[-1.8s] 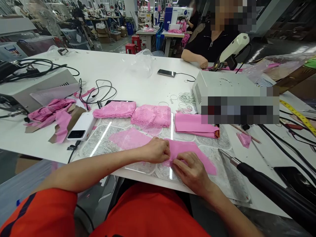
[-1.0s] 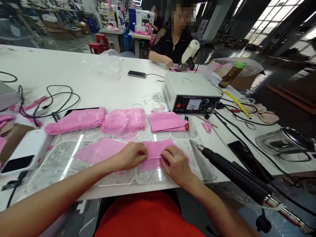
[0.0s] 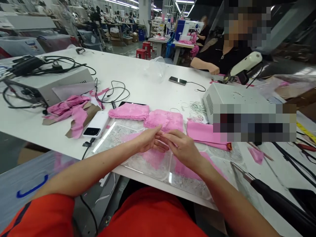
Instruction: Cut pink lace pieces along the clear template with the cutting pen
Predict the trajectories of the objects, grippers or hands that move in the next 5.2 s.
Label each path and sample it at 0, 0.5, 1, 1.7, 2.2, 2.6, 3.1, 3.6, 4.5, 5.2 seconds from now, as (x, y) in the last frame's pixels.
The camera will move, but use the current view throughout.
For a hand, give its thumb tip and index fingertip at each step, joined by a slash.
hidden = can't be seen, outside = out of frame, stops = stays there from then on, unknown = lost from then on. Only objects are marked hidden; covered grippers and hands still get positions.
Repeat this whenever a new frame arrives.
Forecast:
black cutting pen: (284, 206) (284, 206) (284, 206) (284, 206) (284, 206) (284, 206) (284, 206) (284, 206) hidden outside
left hand: (163, 124)/(169, 141) (143, 144)/(148, 139) (138, 138)/(147, 133) (136, 147)/(140, 148) (145, 160)/(157, 157) (175, 166)/(190, 164) (178, 168)/(193, 164) (204, 176)/(215, 171) (203, 175)/(216, 168) (207, 176)/(215, 168)
right hand: (166, 138)/(158, 137) (171, 154)/(168, 155) (166, 163)/(163, 166) (166, 169)/(162, 171) (207, 174)/(201, 169) (237, 186)/(231, 177) (230, 181)/(224, 169) (238, 189)/(232, 179) unknown

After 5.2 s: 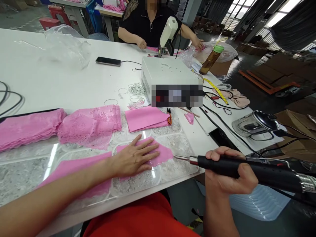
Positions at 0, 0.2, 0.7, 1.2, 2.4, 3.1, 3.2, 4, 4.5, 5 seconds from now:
black cutting pen: (252, 171) (250, 171) (245, 167) (249, 169) (180, 182) (169, 183) (165, 185) (158, 190) (153, 191) (109, 201)
left hand: (153, 168)/(161, 153) (153, 168)/(160, 153) (153, 168)/(161, 153) (153, 169)/(160, 154) (114, 175)/(130, 175) (96, 185)/(113, 180) (86, 197)/(104, 189) (72, 217)/(92, 200) (71, 218)/(91, 201) (11, 221)/(45, 204)
right hand: (241, 166)/(228, 155) (236, 166)/(224, 156) (231, 162)/(220, 154) (234, 164)/(223, 156) (161, 187)/(150, 175) (156, 194)/(147, 180) (152, 199)/(143, 183) (140, 205)/(130, 188) (131, 207)/(125, 193) unknown

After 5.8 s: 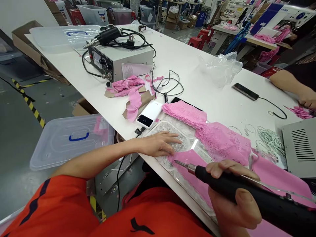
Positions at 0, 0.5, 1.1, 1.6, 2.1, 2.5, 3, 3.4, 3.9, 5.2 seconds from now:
black cutting pen: (262, 199) (263, 200) (264, 199) (264, 197) (287, 207) (313, 215) (275, 203) (251, 193) (245, 188) (296, 186)
left hand: (170, 155)/(172, 158) (162, 148)/(175, 158) (169, 157)/(170, 158) (170, 157)/(169, 158) (175, 156)/(181, 159) (182, 156)/(189, 157) (174, 151)/(181, 154) (166, 150)/(174, 156) (166, 150)/(173, 157) (182, 157)/(188, 159)
right hand: (240, 189)/(232, 171) (240, 187)/(232, 171) (242, 189)/(234, 171) (241, 187)/(234, 169) (262, 191)/(252, 171) (284, 195)/(275, 175) (268, 197)/(258, 174) (233, 183)/(224, 165) (223, 179)/(216, 161) (257, 164)/(258, 156)

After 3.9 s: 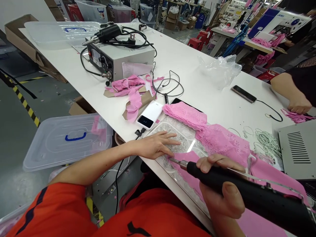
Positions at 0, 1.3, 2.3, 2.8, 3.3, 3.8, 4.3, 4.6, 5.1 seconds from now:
black cutting pen: (249, 193) (299, 191) outside outside outside outside (281, 191) (259, 183) (252, 178)
left hand: (166, 152)/(174, 159) (182, 159)/(189, 161) (169, 163)/(181, 167) (191, 185)/(201, 187) (188, 184)/(199, 186) (171, 165)/(182, 164) (166, 168)/(175, 164) (163, 169)/(172, 166) (162, 169)/(172, 166)
right hand: (227, 183)/(219, 165) (260, 168)/(260, 160) outside outside outside (309, 202)/(304, 190) (249, 171)/(244, 162) (231, 167)/(227, 158) (222, 163)/(219, 159)

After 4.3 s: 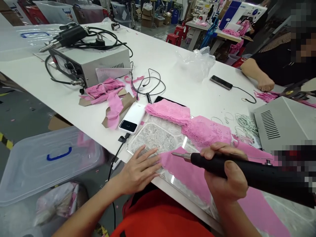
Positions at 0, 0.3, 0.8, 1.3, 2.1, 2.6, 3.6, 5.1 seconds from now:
black cutting pen: (254, 176) (234, 174) (227, 170) (249, 172) (262, 170) (255, 168) (291, 179) outside
left hand: (155, 172)/(163, 166) (152, 174)/(161, 168) (152, 173)/(161, 168) (157, 176)/(164, 166) (155, 175)/(164, 166) (155, 174)/(163, 166) (152, 170)/(165, 164) (175, 188)/(189, 187)
right hand: (227, 162)/(222, 153) (210, 161)/(205, 153) (201, 159)/(199, 156) (225, 158)/(221, 152) (231, 157)/(228, 152) (225, 155)/(223, 151) (252, 160)/(250, 157) outside/(311, 190)

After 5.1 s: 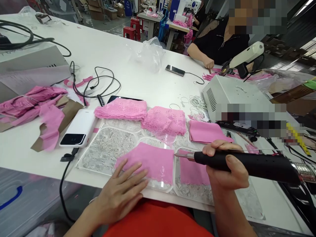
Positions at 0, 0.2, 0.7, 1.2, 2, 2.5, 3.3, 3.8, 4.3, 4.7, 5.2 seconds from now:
black cutting pen: (252, 166) (253, 170) (250, 170) (257, 175) (276, 178) (274, 168) (262, 164) (310, 172) (314, 178) outside outside
left hand: (137, 190)/(149, 183) (151, 192)/(159, 187) (156, 196)/(163, 190) (155, 195)/(164, 192) (159, 195)/(170, 189) (191, 183)/(192, 168) (189, 183)/(192, 168) (186, 179)/(193, 167) (190, 173)/(192, 160) (200, 177)/(199, 162) (208, 180)/(209, 163)
right hand: (227, 158)/(222, 150) (229, 162)/(223, 154) (226, 162)/(221, 155) (234, 168)/(225, 160) (245, 169)/(239, 160) (245, 156)/(242, 149) (236, 152)/(233, 146) (271, 157)/(266, 150) (284, 165)/(279, 158) (290, 166)/(285, 159) (288, 165)/(284, 157)

